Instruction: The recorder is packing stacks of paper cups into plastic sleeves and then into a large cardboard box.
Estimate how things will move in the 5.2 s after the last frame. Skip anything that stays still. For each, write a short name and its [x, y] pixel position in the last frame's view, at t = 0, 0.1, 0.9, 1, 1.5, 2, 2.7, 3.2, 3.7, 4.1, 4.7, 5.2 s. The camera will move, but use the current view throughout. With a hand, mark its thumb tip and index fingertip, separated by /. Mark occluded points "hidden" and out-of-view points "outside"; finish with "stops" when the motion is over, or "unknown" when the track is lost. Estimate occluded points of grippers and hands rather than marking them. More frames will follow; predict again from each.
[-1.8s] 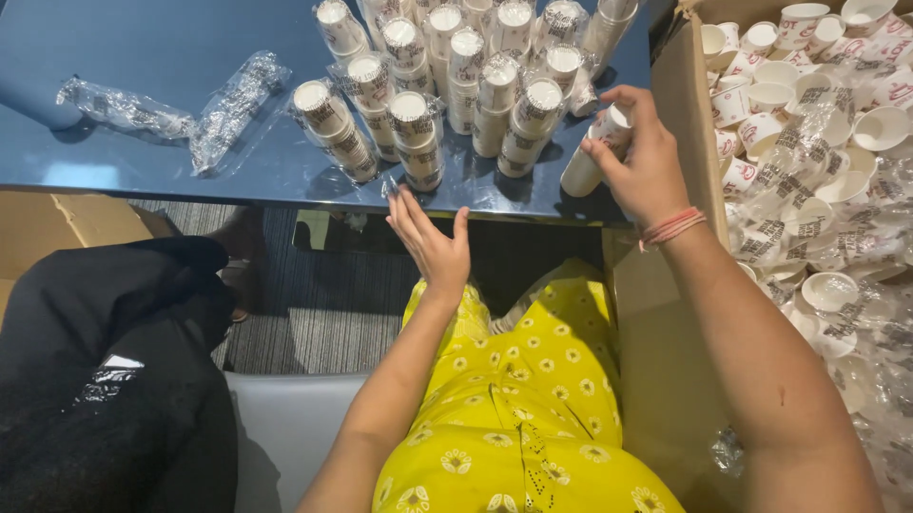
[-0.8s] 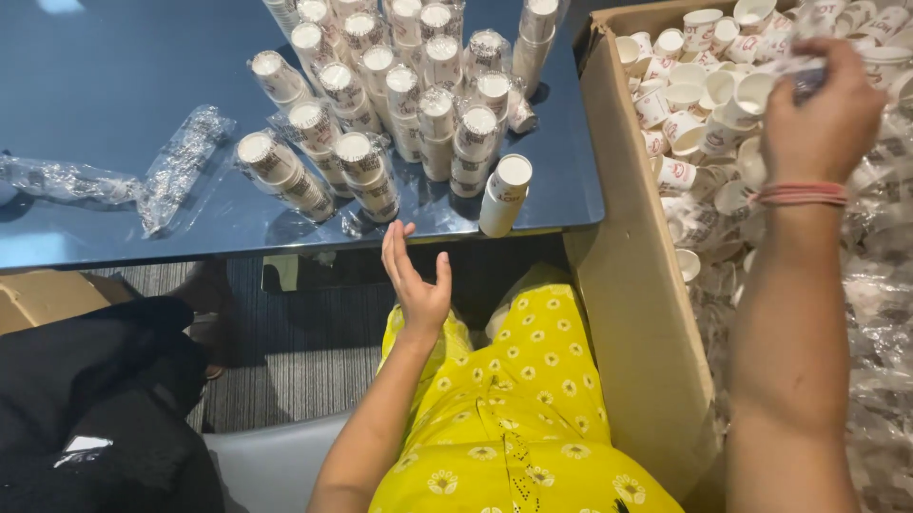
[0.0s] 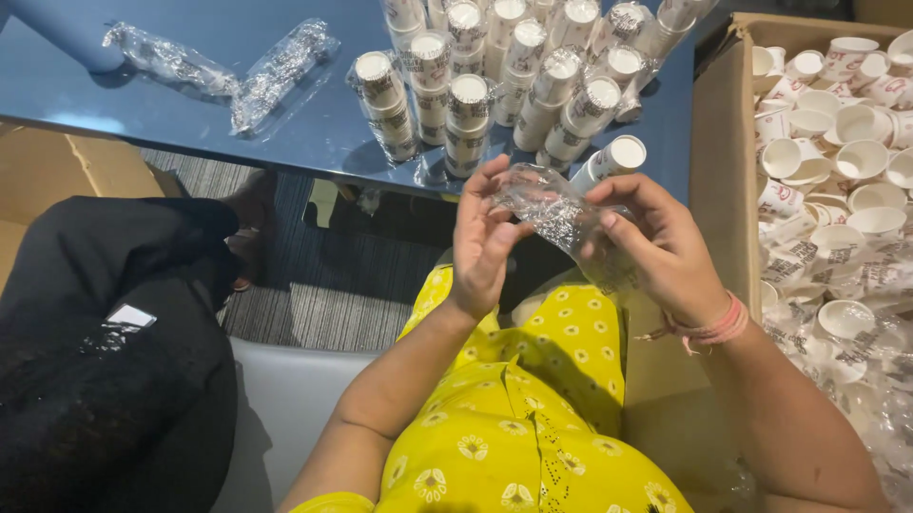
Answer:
tall stack of white paper cups: [608, 167] [608, 167] [608, 167] [608, 167] [608, 167] [608, 167] [608, 167] [608, 167] [600, 180] [596, 184] [555, 205] [529, 203]
clear printed plastic sleeve: [559, 218] [562, 228] [575, 219] [548, 187] [515, 281] [505, 312] [566, 119] [685, 105] [603, 170] [597, 179] [553, 197] [522, 196]
left hand: [513, 227]/[501, 158] [516, 214]/[507, 166] [478, 189]/[477, 192] [436, 172]/[437, 166] [563, 224]/[577, 190] [563, 227]/[551, 225] [595, 170]/[588, 145] [594, 154]/[600, 151] [565, 190]/[566, 182] [561, 195]/[559, 185] [579, 236]/[565, 194] [544, 243]/[551, 207]
right hand: [605, 217]/[595, 203] [606, 219]/[593, 204] [663, 192]/[670, 171] [664, 205]/[670, 165] [607, 199]/[599, 207] [578, 231]/[582, 220] [677, 170]/[685, 176] [643, 172]/[638, 161] [600, 209]/[601, 190] [615, 212]/[621, 205] [580, 238]/[588, 201] [567, 255]/[590, 230]

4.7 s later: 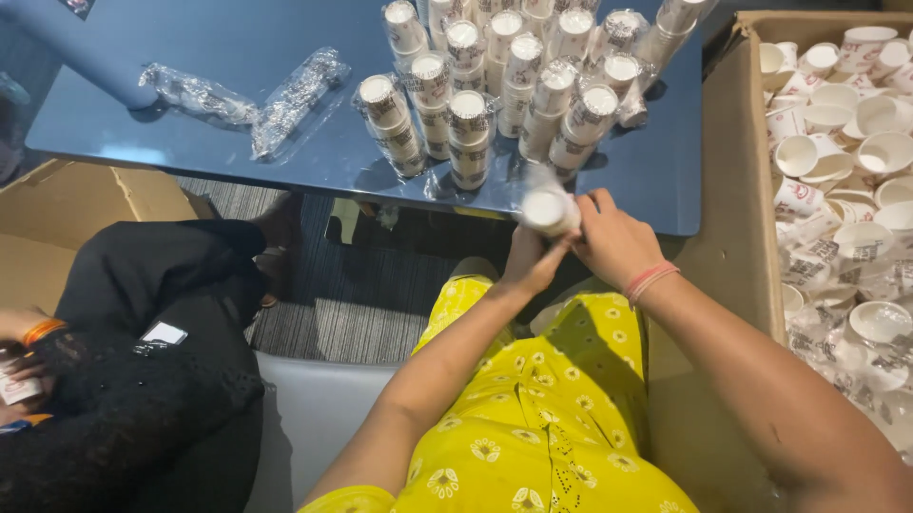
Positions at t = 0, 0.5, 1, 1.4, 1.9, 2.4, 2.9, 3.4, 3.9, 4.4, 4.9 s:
tall stack of white paper cups: [548, 209] [516, 208] [515, 211] [571, 244] [555, 279] [528, 294] [516, 237] [519, 154] [506, 148] stops
clear printed plastic sleeve: [546, 202] [510, 202] [513, 208] [570, 244] [554, 282] [528, 297] [513, 236] [519, 151] [506, 146] stops
left hand: [574, 238]/[558, 199] [537, 245]/[543, 211] [509, 238]/[563, 225] [516, 252]/[592, 267] [564, 293]/[548, 236] [514, 243]/[537, 225] [550, 261]/[536, 217] [532, 194]/[497, 167] [551, 245]/[538, 213] [573, 250]/[581, 198] [635, 232]/[658, 190]
right hand: [576, 240]/[581, 204] [559, 255]/[577, 229] [569, 253]/[560, 233] [590, 218]/[603, 215] [569, 247]/[578, 241] [540, 315]/[531, 286] [572, 215]/[547, 221] [528, 287]/[526, 256] [614, 255]/[613, 226] [729, 216]/[738, 182] [717, 223]/[723, 188]

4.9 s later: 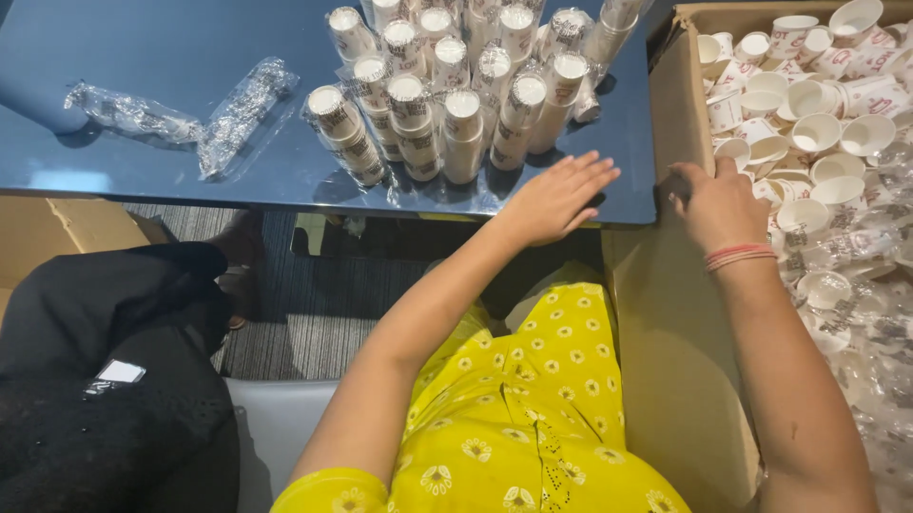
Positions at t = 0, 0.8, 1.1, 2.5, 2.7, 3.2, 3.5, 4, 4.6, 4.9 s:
plastic-wrapped stack of paper cups: [516, 123] [494, 126] stops
white paper cup with red print: hidden [740, 213] [758, 195] [542, 180] stops
white paper cup with red print: hidden hidden hidden hidden hidden hidden [745, 138] [551, 169] [551, 168] hidden
white paper cup with red print: hidden hidden hidden hidden hidden hidden hidden hidden [716, 84] [546, 166]
left hand: [594, 215]/[613, 172] [561, 194]/[556, 131] [565, 213]/[562, 134] [549, 199]/[545, 109] [556, 196]/[543, 107] [554, 204]/[554, 156] [554, 202]/[555, 157] [554, 202]/[552, 124] [552, 205]/[554, 134] [554, 207]/[554, 134]
right hand: [672, 201]/[676, 166] [716, 221]/[738, 197] [738, 211]/[767, 185] [544, 169]/[564, 154] [539, 183]/[558, 167] [674, 116]/[673, 93] [730, 144]/[763, 121] [556, 185]/[559, 158] [702, 94]/[726, 77] [575, 171]/[547, 140]

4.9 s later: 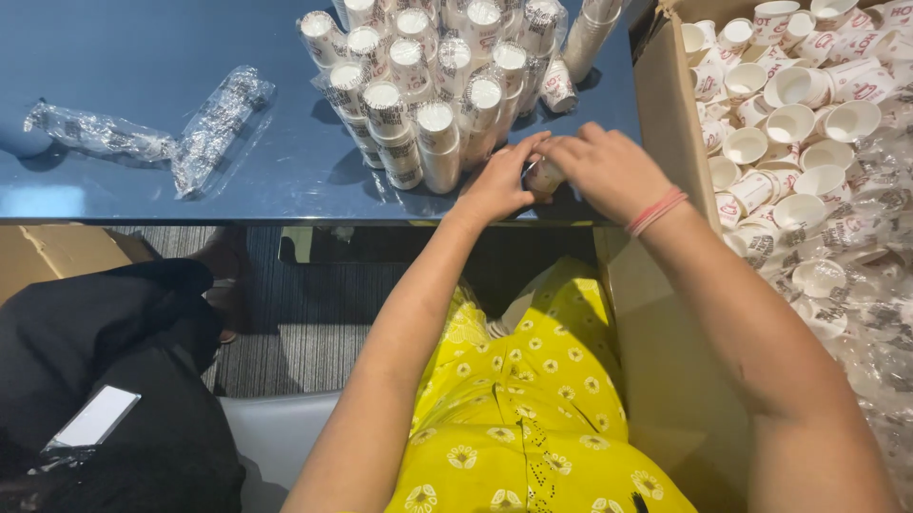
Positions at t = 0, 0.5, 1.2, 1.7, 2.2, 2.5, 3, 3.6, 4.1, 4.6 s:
white paper cup with red print: hidden hidden [584, 101] [545, 171] [545, 170] [544, 171] [545, 174] hidden hidden hidden
white paper cup with red print: hidden hidden hidden hidden hidden hidden [708, 81] [555, 178] stops
short stack of red-printed paper cups: [853, 81] [853, 81] [853, 81] [853, 81] [853, 81] [853, 81] [853, 81] [853, 81] [786, 77] [660, 67]
left hand: [550, 207]/[548, 132] [549, 208]/[535, 110] [546, 207]/[533, 111] [548, 209]/[534, 112] [547, 210]/[538, 118] [546, 210]/[537, 118] [546, 212]/[539, 120] [548, 213]/[541, 121] [547, 211]/[545, 126] [555, 211]/[532, 115]
right hand: [574, 172]/[543, 141] [676, 89]/[667, 60] [589, 106]/[607, 85] [676, 110]/[681, 91] [709, 136]/[703, 116] [716, 137]/[735, 88] [698, 95]/[726, 61] [663, 151]/[649, 100] [784, 116]/[800, 97] [674, 84]/[651, 83]

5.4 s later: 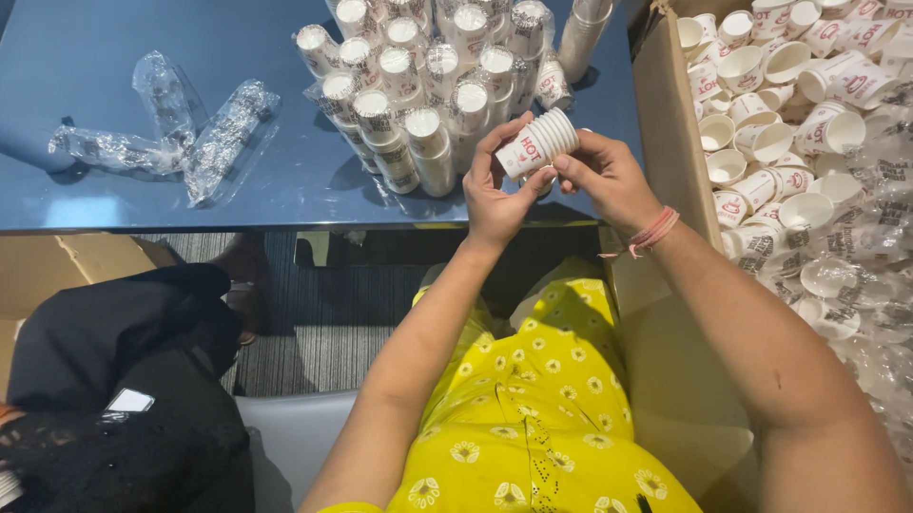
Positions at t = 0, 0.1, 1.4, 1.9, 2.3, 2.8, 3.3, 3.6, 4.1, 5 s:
short stack of red-printed paper cups: [538, 144] [535, 145] [479, 203] [489, 215] [484, 216] [480, 228] [480, 236] [481, 228] [482, 225] [473, 230]
left hand: [552, 172]/[520, 123] [552, 170]/[517, 120] [512, 214]/[480, 185] [518, 227]/[491, 183] [514, 227]/[501, 183] [512, 228]/[500, 180] [484, 210]/[500, 177] [510, 221]/[508, 185] [501, 219]/[490, 201] [507, 215]/[486, 190]
right hand: [561, 161]/[549, 153] [561, 159]/[546, 157] [531, 204]/[533, 193] [543, 209]/[545, 192] [539, 219]/[534, 201] [537, 229]/[527, 220] [539, 226]/[529, 216] [540, 229]/[525, 220] [536, 223]/[525, 209] [528, 223]/[514, 215]

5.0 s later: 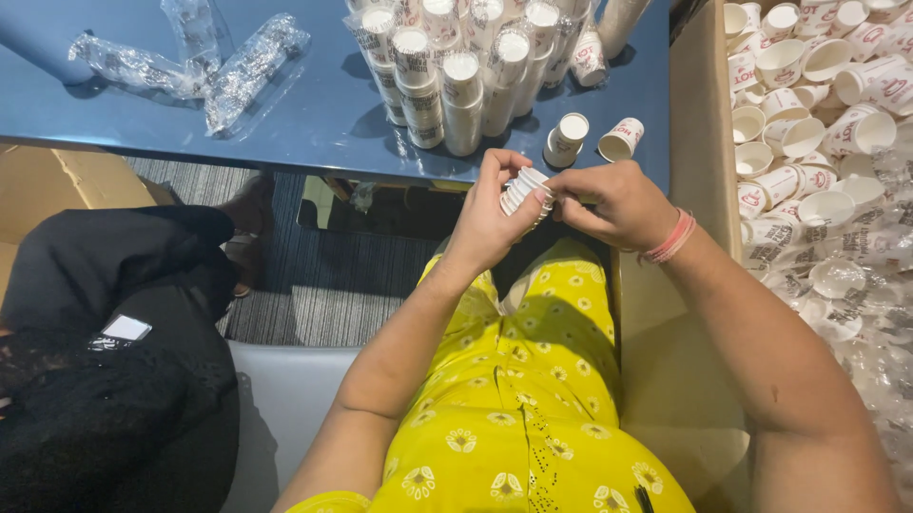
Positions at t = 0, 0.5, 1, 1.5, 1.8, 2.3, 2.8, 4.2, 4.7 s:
white paper cup with red print: [565, 141] [565, 141] [565, 141] [562, 166] [571, 147] [566, 168] [536, 179] [527, 192] [526, 198]
short stack of red-printed paper cups: [525, 195] [525, 184] [506, 206] [505, 208] [510, 206] [510, 203] [507, 209] stops
left hand: [544, 191]/[523, 163] [534, 191]/[511, 167] [525, 198]/[511, 182] [521, 203]/[500, 176] [528, 207]/[509, 174] [540, 208]/[516, 166] [549, 213]/[522, 161] [546, 211]/[518, 172] [546, 211]/[521, 174]
right hand: [564, 202]/[551, 193] [572, 178]/[564, 165] [582, 165]/[569, 112] [567, 184]/[559, 147] [550, 176]/[550, 131] [563, 176]/[563, 122] [575, 191]/[568, 172] [568, 207]/[551, 200] [569, 212]/[547, 204]

